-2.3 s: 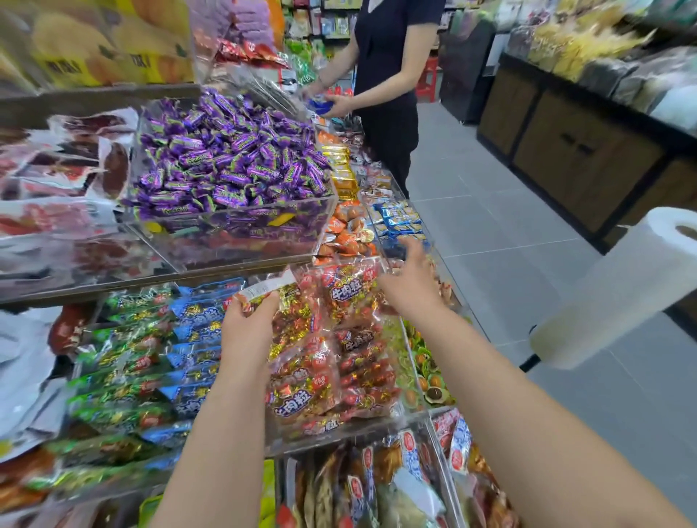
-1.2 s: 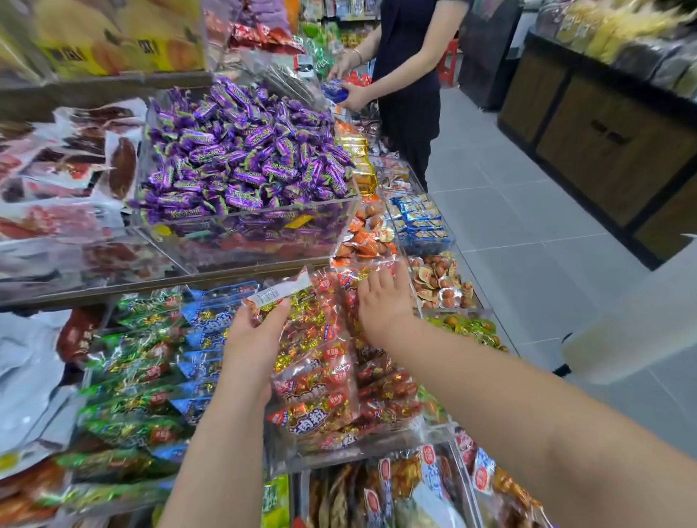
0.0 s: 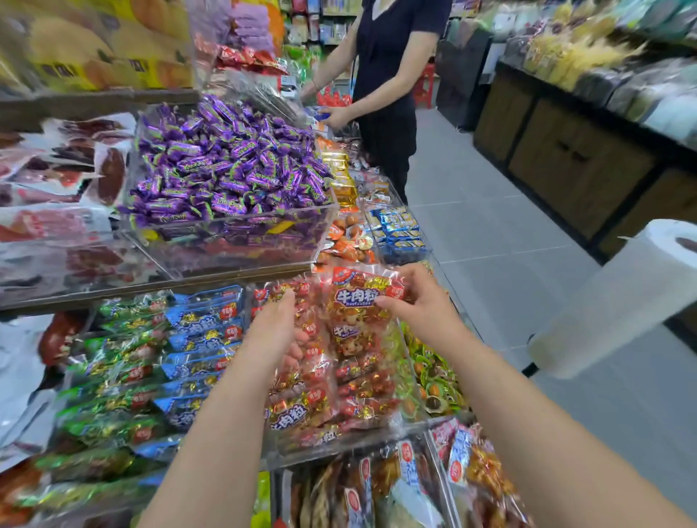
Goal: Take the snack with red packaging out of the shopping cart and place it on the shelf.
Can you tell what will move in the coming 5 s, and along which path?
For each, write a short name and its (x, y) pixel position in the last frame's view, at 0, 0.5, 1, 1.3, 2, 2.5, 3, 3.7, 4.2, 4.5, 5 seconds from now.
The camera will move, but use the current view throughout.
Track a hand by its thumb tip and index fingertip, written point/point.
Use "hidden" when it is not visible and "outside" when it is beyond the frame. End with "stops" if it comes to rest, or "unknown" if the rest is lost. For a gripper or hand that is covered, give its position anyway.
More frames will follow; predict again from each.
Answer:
red beef snack packet: (357, 306) (347, 320) stops
left hand: (291, 288)/(297, 312) (330, 410)/(303, 309) (328, 400)/(302, 303) (328, 402)/(306, 306) (506, 431)/(511, 449) outside outside outside outside outside outside
right hand: (372, 298)/(389, 283) (363, 316)/(352, 281) (349, 335)/(328, 274) (344, 352)/(333, 283) (544, 466)/(535, 454) outside outside outside outside outside outside

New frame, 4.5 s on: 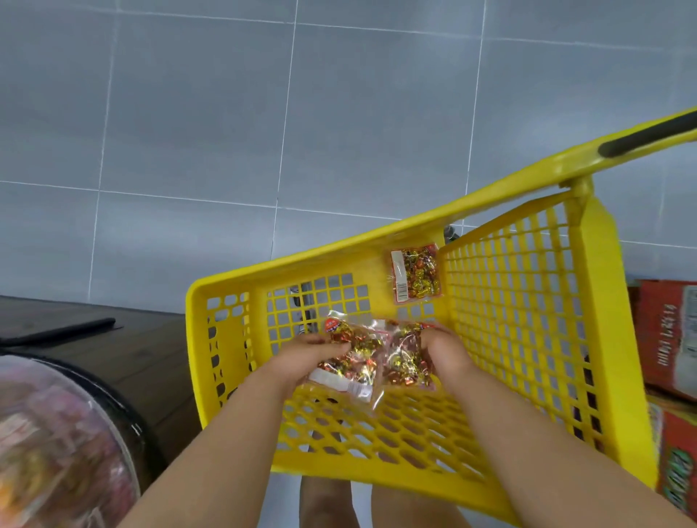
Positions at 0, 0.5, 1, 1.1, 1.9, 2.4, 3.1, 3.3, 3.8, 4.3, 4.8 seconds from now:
red beef snack packet: (351, 356) (339, 343) (316, 341) (313, 342) (281, 379) outside hidden hidden hidden hidden hidden
red beef snack packet: (405, 355) (352, 330) hidden hidden hidden hidden hidden hidden hidden hidden hidden
red beef snack packet: (415, 273) (414, 272) (386, 288) (384, 298) (383, 335) (184, 410) hidden hidden outside outside outside
left hand: (350, 342)/(330, 336) (335, 338)/(329, 327) (313, 333)/(306, 325) (311, 334)/(304, 325) (278, 372)/(269, 354) outside unknown
right hand: (423, 345)/(407, 332) (420, 288)/(418, 285) (370, 304)/(400, 271) (380, 295)/(402, 272) (379, 332)/(392, 322) (179, 430)/(166, 349) unknown

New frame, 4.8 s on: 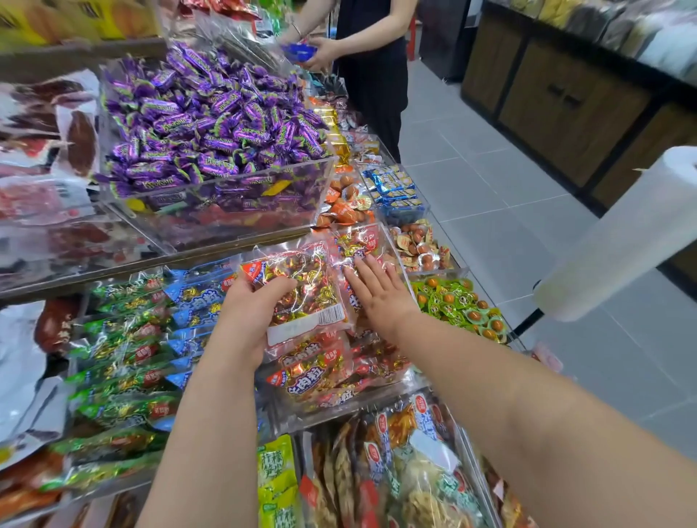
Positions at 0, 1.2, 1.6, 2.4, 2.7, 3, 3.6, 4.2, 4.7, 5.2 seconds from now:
red beef snack packet: (298, 292) (341, 315) (287, 294) (287, 307) (301, 307) (313, 315) (383, 318) (362, 297) (365, 319) (365, 319)
red beef snack packet: hidden (396, 307) (381, 316) (369, 300) (365, 295) (365, 296) hidden hidden hidden hidden
left hand: (294, 277)/(284, 269) (342, 304)/(352, 310) (270, 287)/(286, 282) (277, 293)/(279, 289) (292, 296)/(289, 287) (310, 306)/(304, 298) (380, 300)/(352, 299) (337, 359)/(312, 310) (336, 360)/(319, 288) (341, 360)/(337, 279)
right hand: (381, 302)/(350, 262) (396, 342)/(375, 294) (394, 330)/(396, 299) (371, 353)/(356, 288) (375, 326)/(357, 276) (362, 333)/(358, 262) (400, 280)/(385, 271) (344, 307)/(378, 287) (360, 354)/(364, 279) (361, 347)/(359, 275)

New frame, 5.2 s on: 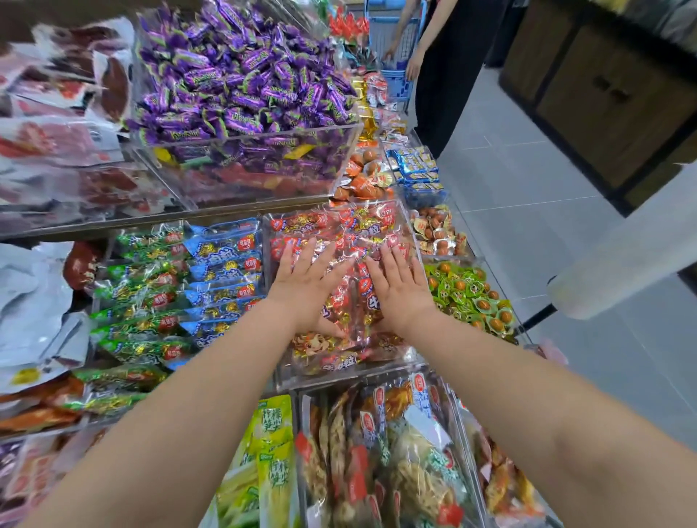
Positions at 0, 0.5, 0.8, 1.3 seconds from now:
left hand: (346, 329)/(350, 250) (359, 334)/(345, 251) (356, 337)/(336, 255) (354, 297)/(332, 250)
right hand: (367, 320)/(372, 249) (364, 344)/(369, 266) (356, 329)/(367, 253) (372, 295)/(381, 255)

